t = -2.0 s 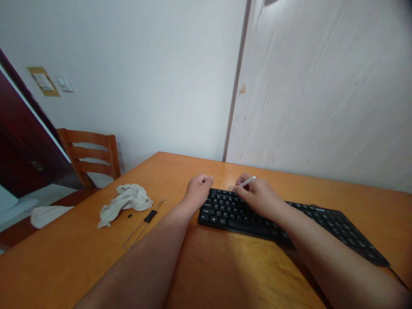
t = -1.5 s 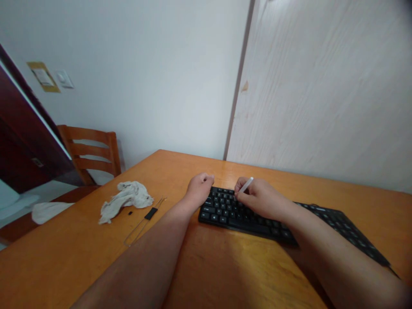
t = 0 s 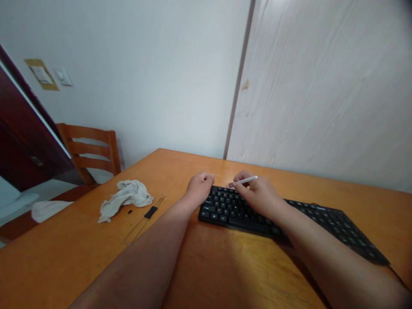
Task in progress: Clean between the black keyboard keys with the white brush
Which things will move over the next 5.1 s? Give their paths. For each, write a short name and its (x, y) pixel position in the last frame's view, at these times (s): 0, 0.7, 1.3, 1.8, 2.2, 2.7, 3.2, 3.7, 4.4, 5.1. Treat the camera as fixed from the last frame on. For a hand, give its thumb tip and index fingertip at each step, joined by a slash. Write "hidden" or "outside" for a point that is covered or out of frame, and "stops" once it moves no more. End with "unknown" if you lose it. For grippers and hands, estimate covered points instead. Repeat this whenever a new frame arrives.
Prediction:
small white brush: (243, 181) (241, 189) (243, 199) (245, 179) (241, 184) (241, 193) (254, 178) (245, 180) (245, 190) (254, 183)
right hand: (235, 185)/(236, 188) (237, 197)/(235, 200) (242, 210)/(241, 215) (237, 184)/(238, 188) (233, 189)/(234, 192) (239, 200)/(237, 205) (243, 187)/(243, 190) (239, 185)/(240, 188) (245, 199)/(242, 202) (246, 193)/(246, 196)

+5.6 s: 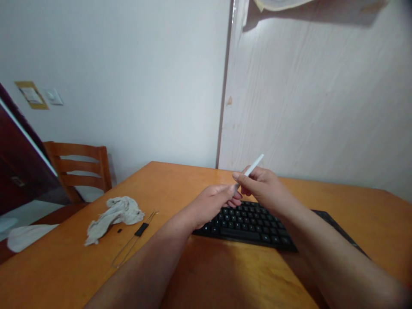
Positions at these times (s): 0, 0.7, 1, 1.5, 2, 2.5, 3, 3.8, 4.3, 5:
small white brush: (248, 173) (249, 173) (248, 173) (248, 175) (247, 173) (257, 190) (251, 197) (249, 200) (254, 203) (253, 208)
left hand: (235, 186)/(240, 201) (232, 184)/(235, 193) (232, 186)/(233, 200) (212, 184)/(212, 192) stops
right hand: (234, 174)/(239, 185) (240, 169)/(245, 181) (242, 168)/(244, 179) (236, 176)/(238, 181) (235, 178)/(237, 180) (248, 191)/(244, 196) (242, 200)/(240, 203) (241, 203)/(238, 206) (243, 205)/(241, 212) (244, 211)/(243, 216)

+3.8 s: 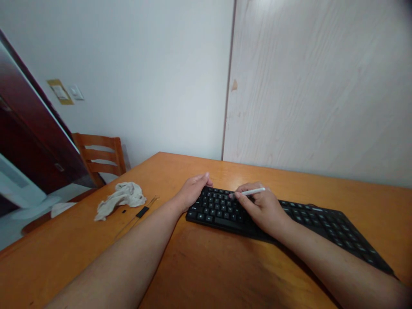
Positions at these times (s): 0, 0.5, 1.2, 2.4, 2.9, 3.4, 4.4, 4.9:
small white brush: (248, 192) (251, 196) (250, 201) (254, 197) (251, 200) (248, 203) (256, 187) (257, 184)
left hand: (209, 174)/(212, 186) (209, 174)/(212, 185) (209, 174)/(212, 186) (210, 175)/(212, 186) (210, 175)/(213, 186) (210, 174)/(213, 186) (226, 176)/(231, 187) (237, 190)/(231, 206)
right hand: (238, 194)/(235, 198) (240, 197)/(238, 203) (240, 203)/(239, 208) (242, 200)/(241, 210) (239, 203)/(239, 211) (236, 207)/(236, 213) (247, 185)/(246, 192) (250, 181)/(245, 190)

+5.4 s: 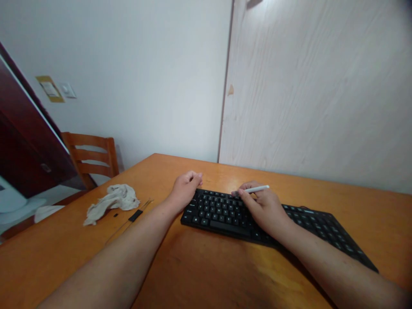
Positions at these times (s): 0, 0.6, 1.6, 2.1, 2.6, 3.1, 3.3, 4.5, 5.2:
small white brush: (250, 191) (250, 193) (249, 202) (249, 191) (246, 197) (246, 201) (246, 203) (253, 186) (256, 184)
left hand: (203, 175)/(201, 184) (203, 178)/(203, 187) (204, 179)/(203, 188) (204, 179)/(203, 188) (204, 180)/(204, 189) (204, 180)/(204, 189) (205, 180)/(204, 189) (236, 194)/(232, 210) (238, 198)/(238, 203)
right hand: (241, 191)/(239, 196) (241, 195)/(242, 201) (244, 205)/(248, 217) (239, 193)/(236, 198) (237, 200)/(238, 206) (239, 205)/(242, 215) (240, 208)/(243, 218) (246, 184)/(243, 193) (247, 181)/(245, 192)

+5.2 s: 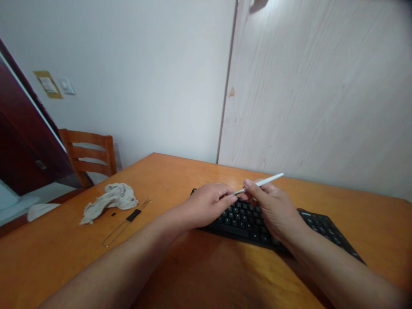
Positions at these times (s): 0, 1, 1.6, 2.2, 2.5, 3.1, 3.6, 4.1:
small white brush: (256, 185) (258, 188) (253, 194) (254, 199) (255, 204) (259, 195) (251, 194) (251, 198)
left hand: (238, 199)/(237, 204) (206, 177)/(205, 187) (204, 178)/(204, 186) (204, 179)/(205, 188) stops
right hand: (247, 182)/(245, 194) (246, 189)/(246, 195) (245, 198)/(246, 203) (247, 203)/(251, 211) (249, 209)/(256, 218) (249, 201)/(250, 209) (242, 195)/(240, 199) (243, 201)/(245, 208)

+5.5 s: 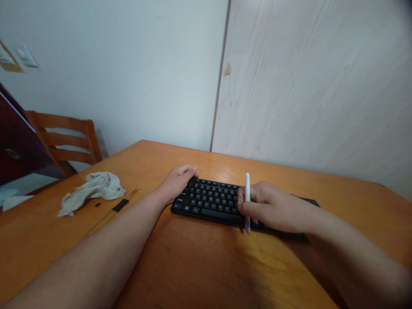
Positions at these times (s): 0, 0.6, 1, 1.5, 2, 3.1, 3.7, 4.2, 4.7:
small white brush: (248, 203) (255, 175) (256, 171) (256, 171) (251, 175) (252, 187) (255, 197) (252, 176) (248, 181)
left hand: (198, 169)/(197, 178) (233, 178)/(235, 192) (236, 180)/(229, 202) (216, 175)/(213, 175) (225, 233)/(224, 179) (226, 233)/(226, 183) (226, 233)/(226, 186) stops
right hand: (243, 208)/(246, 218) (243, 175)/(243, 183) (248, 167)/(246, 175) (243, 173)/(245, 177) (242, 178)/(242, 183) (249, 195)/(252, 201) (253, 204)/(255, 212) (241, 179)/(241, 184) (238, 185)/(239, 190)

